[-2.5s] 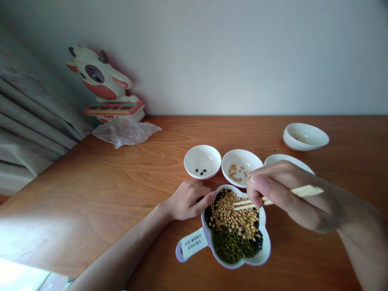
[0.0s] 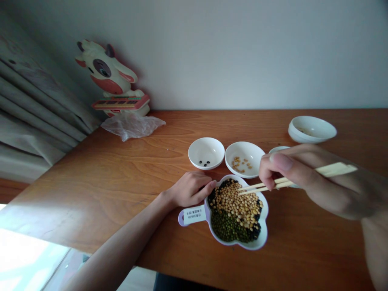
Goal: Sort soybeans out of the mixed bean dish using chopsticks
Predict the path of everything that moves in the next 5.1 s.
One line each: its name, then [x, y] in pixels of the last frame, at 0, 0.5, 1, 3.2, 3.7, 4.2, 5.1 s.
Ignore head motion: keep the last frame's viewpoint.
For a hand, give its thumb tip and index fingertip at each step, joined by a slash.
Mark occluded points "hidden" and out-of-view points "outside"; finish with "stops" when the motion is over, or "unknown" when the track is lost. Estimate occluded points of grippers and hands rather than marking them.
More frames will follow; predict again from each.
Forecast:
pair of wooden chopsticks: [290, 180] hidden hidden [317, 152] [306, 165] [291, 182] [269, 185]

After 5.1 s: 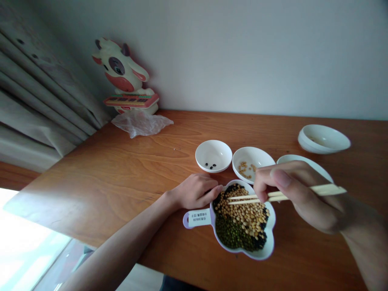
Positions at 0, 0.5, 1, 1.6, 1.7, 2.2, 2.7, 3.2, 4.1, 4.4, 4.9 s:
pair of wooden chopsticks: [283, 196] [282, 196] [294, 197] [293, 195] [297, 193] [292, 194] [290, 195] [290, 195] [331, 187] [338, 167] [345, 198]
right hand: [267, 185]/[267, 205] [265, 184]/[266, 206] [288, 179]/[277, 209] [276, 182]/[277, 206] [281, 178]/[279, 204] [277, 175]/[279, 205] [271, 179]/[277, 206] [271, 178]/[275, 204] [332, 156]/[308, 200] outside/[338, 172] outside/[360, 205]

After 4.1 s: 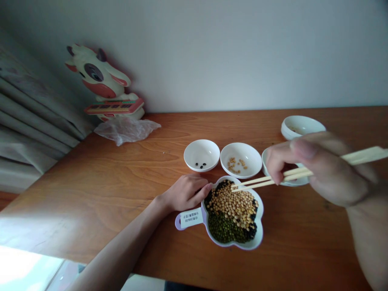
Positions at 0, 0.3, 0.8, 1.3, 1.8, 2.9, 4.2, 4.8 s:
pair of wooden chopsticks: [299, 173] [307, 154] [320, 181] [288, 195] [267, 218] [281, 210] [298, 201] [291, 201]
right hand: [295, 144]/[284, 187] [377, 97]/[309, 158] outside/[332, 186] [301, 181]/[286, 202] [262, 222]/[264, 228] [315, 194]/[277, 216] [357, 179]/[297, 210] [336, 178]/[288, 207]

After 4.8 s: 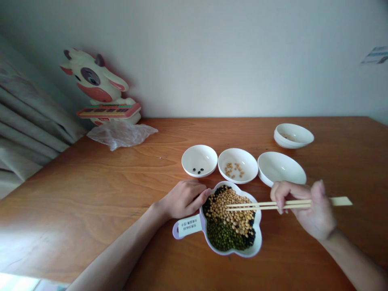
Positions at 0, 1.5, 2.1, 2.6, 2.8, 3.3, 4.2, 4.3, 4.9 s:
pair of wooden chopsticks: [287, 205] [290, 208] [314, 186] [304, 198] [295, 207] [288, 206] [284, 206] [284, 207] [298, 205]
right hand: [326, 181]/[285, 211] [304, 184]/[283, 214] outside/[319, 190] [361, 179]/[303, 203] [339, 189]/[287, 213] [323, 188]/[280, 213] [292, 189]/[271, 211] [295, 190]/[271, 211] [329, 183]/[291, 208]

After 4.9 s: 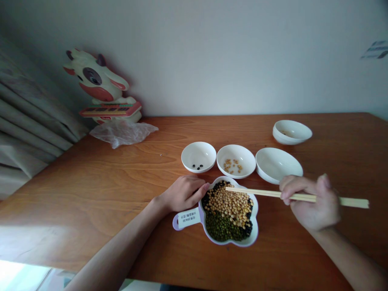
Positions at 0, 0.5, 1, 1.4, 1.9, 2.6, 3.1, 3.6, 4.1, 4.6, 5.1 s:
pair of wooden chopsticks: [293, 196] [285, 196] [280, 198] [279, 199] [283, 201] [308, 179] [315, 175] [312, 175] [296, 177] [283, 189] [279, 191]
right hand: [322, 175]/[285, 200] [318, 176]/[276, 201] [311, 177]/[272, 203] [301, 179]/[271, 205] [294, 181]/[273, 206] [349, 154]/[302, 181] [366, 161]/[306, 177] [362, 156]/[305, 175] [329, 149]/[295, 179] [308, 166]/[274, 196] [302, 171]/[270, 199]

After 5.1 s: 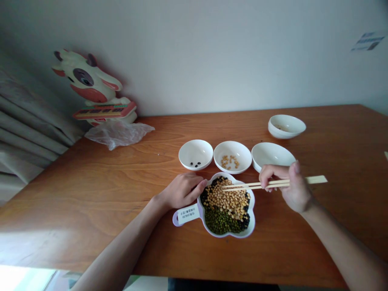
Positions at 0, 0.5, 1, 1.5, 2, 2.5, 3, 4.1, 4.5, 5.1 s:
pair of wooden chopsticks: [273, 184] [280, 183] [298, 168] [290, 175] [276, 185] [274, 186] [275, 187] [273, 184] [272, 185] [281, 180]
right hand: [295, 163]/[266, 191] [310, 159]/[273, 188] [353, 150]/[298, 169] [337, 151]/[291, 178] [310, 163]/[270, 191] [304, 166]/[267, 191] [297, 166]/[267, 192] [298, 160]/[267, 189] [294, 162]/[264, 189] [317, 156]/[278, 185]

